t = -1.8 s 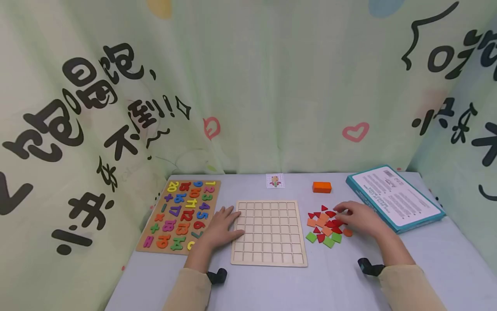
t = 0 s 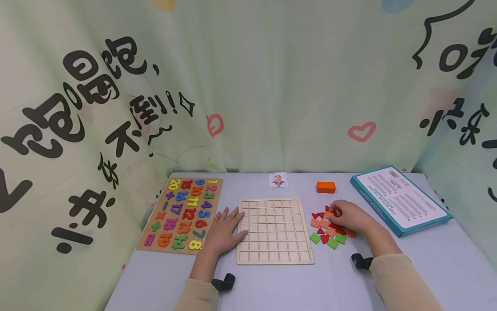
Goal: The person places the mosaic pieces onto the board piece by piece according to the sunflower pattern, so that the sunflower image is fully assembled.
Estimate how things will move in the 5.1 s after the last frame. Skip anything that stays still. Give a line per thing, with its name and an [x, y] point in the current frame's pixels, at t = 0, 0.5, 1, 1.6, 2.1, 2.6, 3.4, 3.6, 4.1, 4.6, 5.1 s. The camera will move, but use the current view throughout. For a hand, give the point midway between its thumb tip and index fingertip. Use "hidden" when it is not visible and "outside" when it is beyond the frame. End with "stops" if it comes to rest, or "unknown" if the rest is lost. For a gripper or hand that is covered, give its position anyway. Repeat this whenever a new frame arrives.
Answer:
orange square tile: [328, 214] [321, 206] [295, 200] [273, 207] [270, 211] stops
right hand: [332, 216] [324, 207] [301, 201] [279, 207] [276, 209] [276, 209] [323, 201] [329, 205] stops

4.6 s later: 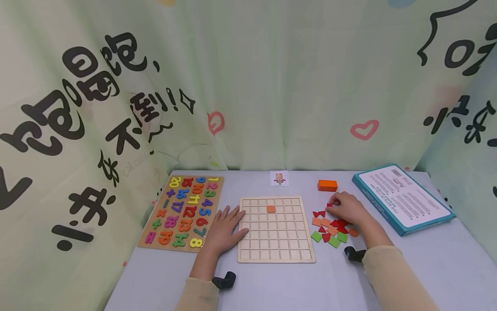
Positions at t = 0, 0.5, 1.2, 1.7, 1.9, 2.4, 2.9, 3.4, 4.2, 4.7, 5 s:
red triangle tile: [329, 206] [330, 205] [309, 198] [285, 202] [278, 205] [266, 207] stops
right hand: [331, 206] [333, 206] [313, 199] [290, 203] [284, 205] [272, 208] [270, 209] [270, 208] [274, 205] [306, 199] [325, 201]

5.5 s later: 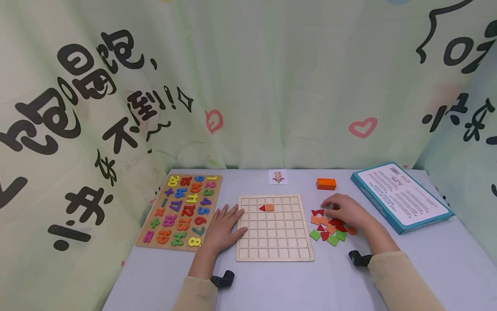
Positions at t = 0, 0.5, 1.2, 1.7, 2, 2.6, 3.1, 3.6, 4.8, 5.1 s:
red triangle tile: [321, 212] [321, 209] [322, 207] [322, 203] [317, 201] [295, 200] [281, 203] [280, 206] stops
right hand: [327, 209] [324, 209] [325, 208] [325, 205] [320, 203] [299, 201] [286, 204] [284, 207] [285, 207] [287, 203]

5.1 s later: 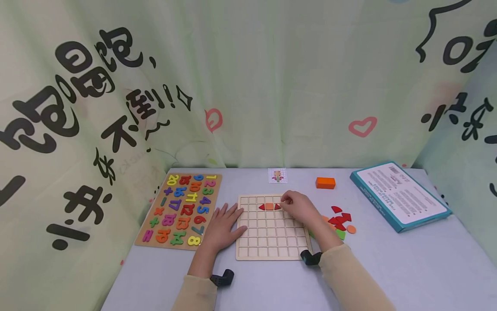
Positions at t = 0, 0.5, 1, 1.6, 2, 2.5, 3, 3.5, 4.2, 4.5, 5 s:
orange square tile: [325, 219] [325, 219] [325, 219] [324, 219] [324, 217] [323, 214] [316, 209] [288, 209] [268, 212] [264, 214] [262, 214]
right hand: [287, 202] [315, 198] [327, 213] [326, 218] [327, 215] [327, 213] [321, 208] [295, 210] [273, 211] [269, 212] [268, 213]

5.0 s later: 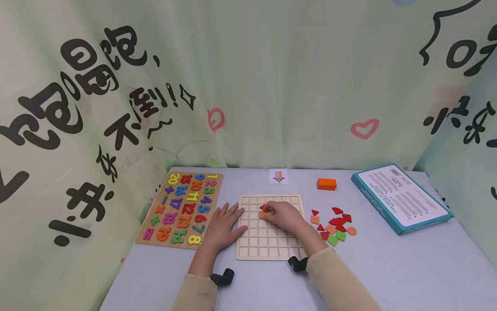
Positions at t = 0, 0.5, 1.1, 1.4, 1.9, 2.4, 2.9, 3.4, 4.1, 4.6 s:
orange round tile: [352, 231] [352, 231] [352, 231] [352, 231] [352, 231] [352, 230] [352, 231] [353, 229] [346, 221] [317, 212]
right hand: [269, 213] [268, 212] [288, 210] [316, 210] [352, 221] [355, 227] [352, 228] [353, 228] [347, 220] [319, 212]

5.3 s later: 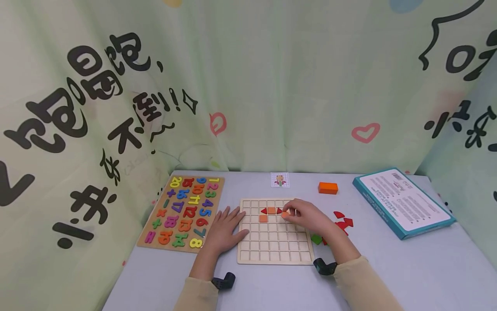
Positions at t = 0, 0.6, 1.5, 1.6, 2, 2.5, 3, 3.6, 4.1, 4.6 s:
orange round tile: [285, 214] [273, 217] stops
right hand: [289, 214] [277, 216] [275, 217] [275, 217] [276, 217] [280, 213] [308, 214] [320, 217] stops

